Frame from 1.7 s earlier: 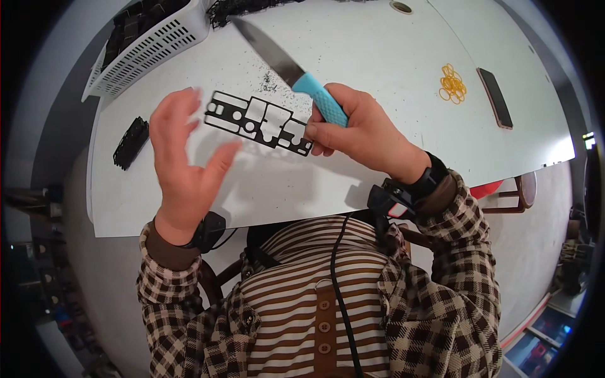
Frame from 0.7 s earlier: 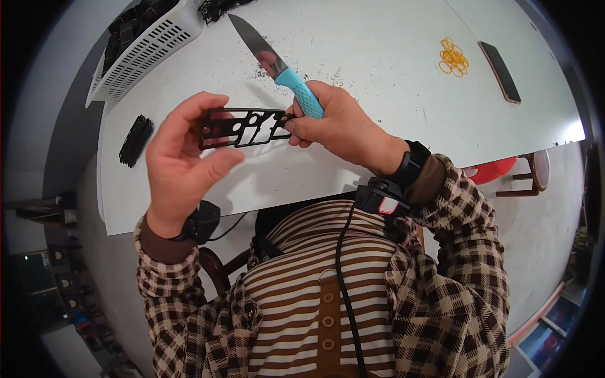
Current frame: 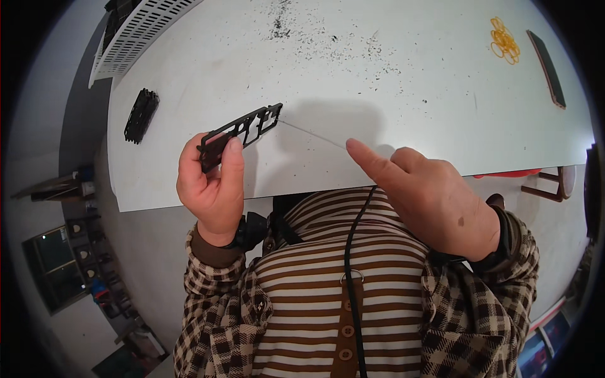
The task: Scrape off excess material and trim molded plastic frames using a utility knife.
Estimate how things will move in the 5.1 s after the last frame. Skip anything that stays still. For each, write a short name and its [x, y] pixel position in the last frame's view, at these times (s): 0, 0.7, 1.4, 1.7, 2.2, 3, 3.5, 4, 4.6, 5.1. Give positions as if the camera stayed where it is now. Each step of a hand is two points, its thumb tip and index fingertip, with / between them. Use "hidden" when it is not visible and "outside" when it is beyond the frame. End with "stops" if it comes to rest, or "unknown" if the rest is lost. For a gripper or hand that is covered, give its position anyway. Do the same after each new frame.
black plastic frame: [240, 133] [259, 95] [271, 90] [265, 92] [261, 91] [260, 92] [262, 100] [259, 107] stops
knife with turquoise handle: [338, 146] [339, 112] [344, 105] [335, 105] [332, 99] [338, 102] [344, 114] [341, 117] [323, 108] [311, 103]
left hand: [234, 144]/[216, 133] [261, 101]/[231, 87] [274, 93]/[249, 94] [268, 94]/[243, 97] [263, 93]/[238, 92] [264, 93]/[240, 94] [269, 102]/[265, 103] [265, 108]/[260, 107] [273, 106]/[265, 103] [269, 104]/[264, 101]
right hand: [403, 183]/[361, 141] [390, 147]/[341, 107] [396, 137]/[347, 106] [396, 141]/[348, 105] [393, 133]/[346, 98] [396, 135]/[353, 104] [401, 149]/[348, 117] [400, 153]/[356, 116] [386, 145]/[340, 108] [363, 132]/[318, 105]

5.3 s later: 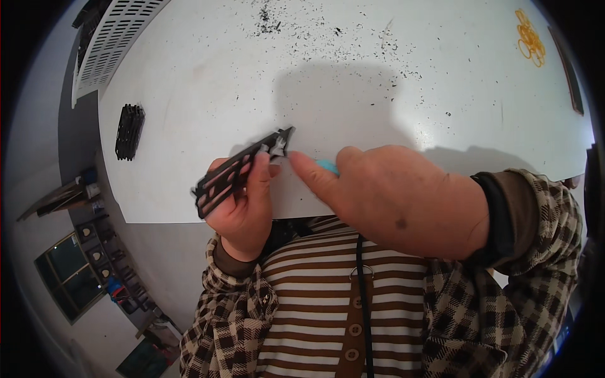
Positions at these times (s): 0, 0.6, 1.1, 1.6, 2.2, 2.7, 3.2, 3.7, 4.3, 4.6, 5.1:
black plastic frame: [243, 170] [244, 177] [249, 192] [239, 186] [233, 173] [232, 173] [237, 179] [231, 182] [225, 219] [218, 208] [253, 234]
knife with turquoise handle: [319, 164] [329, 180] [319, 180] [328, 196] [325, 169] [317, 162] [342, 170] [336, 177] [362, 226] [369, 219] [311, 223]
left hand: [258, 159]/[250, 156] [265, 169]/[259, 167] [271, 183]/[266, 182] [260, 181]/[255, 180] [254, 164]/[249, 166] [255, 166]/[250, 166] [261, 174]/[262, 175] [251, 175]/[248, 174] [245, 214]/[240, 212] [232, 203]/[226, 199] [258, 224]/[247, 210]

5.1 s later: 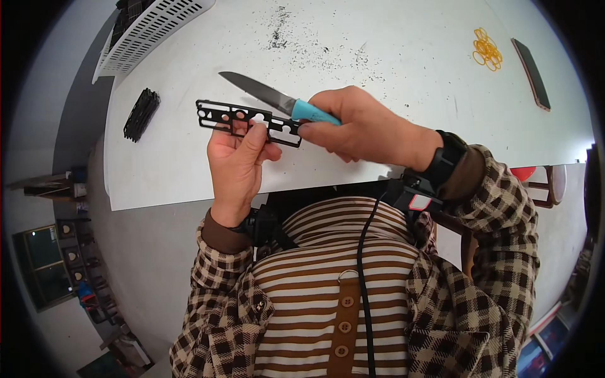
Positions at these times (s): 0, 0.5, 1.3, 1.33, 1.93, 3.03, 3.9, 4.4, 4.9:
black plastic frame: [250, 122] [284, 98] [297, 103] [298, 101] [311, 95] [300, 92] [285, 87] [289, 84] hidden
knife with turquoise handle: [293, 108] [286, 127] [345, 157] [346, 158] [333, 148] [331, 144] [309, 134] [313, 128] [323, 134]
left hand: [254, 123]/[248, 116] [290, 152]/[277, 128] [273, 141]/[273, 139] [276, 140]/[275, 138] [292, 136]/[289, 137] [285, 130]/[282, 133] [275, 125]/[273, 132] [278, 122]/[277, 129] unknown
right hand: [306, 130]/[318, 135] [300, 147]/[313, 142] [384, 185]/[356, 148] [386, 188]/[358, 152] [383, 185]/[347, 148] [384, 180]/[347, 140] [366, 171]/[326, 131] [368, 157]/[330, 128] [371, 163]/[337, 136]

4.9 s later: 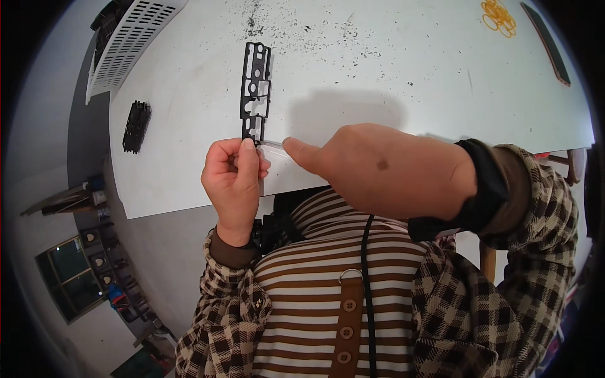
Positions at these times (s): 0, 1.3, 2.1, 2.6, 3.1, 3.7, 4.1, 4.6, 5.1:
black plastic frame: hidden [113, 15] [131, 19] [117, 38] [135, 29] [166, 16] [155, 56] [152, 121] [201, 156]
knife with turquoise handle: [283, 146] [147, 11] [168, 19] [184, 21] [206, 57] [226, 72] outside [188, 135] [338, 171]
right hand: [346, 173]/[301, 143] [134, 50]/[147, 27] [159, 47]/[165, 31] [169, 34]/[184, 23] [212, 65]/[209, 53] [230, 78]/[249, 70] [152, 14]/outside [175, 164]/[177, 135] [314, 154]/[307, 118]

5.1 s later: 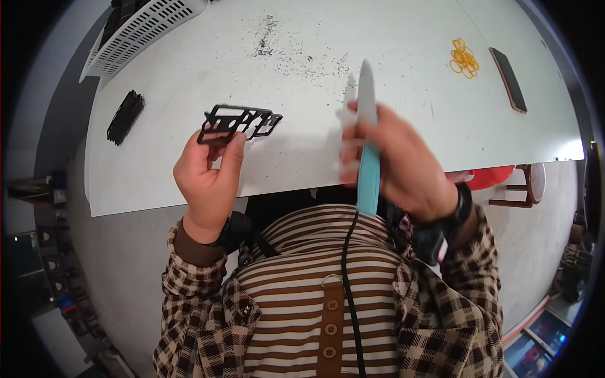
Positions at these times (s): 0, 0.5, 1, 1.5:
black plastic frame: [239, 123] [230, 134] [233, 126] [240, 122]
knife with turquoise handle: [369, 140] [288, 141] [282, 131] [294, 125]
left hand: [241, 140]/[228, 127] [237, 146]/[224, 136] [237, 136]/[232, 128] [245, 132]/[240, 125]
right hand: [360, 121]/[346, 105] [344, 182]/[300, 141] [342, 161]/[292, 125] [349, 153]/[305, 121]

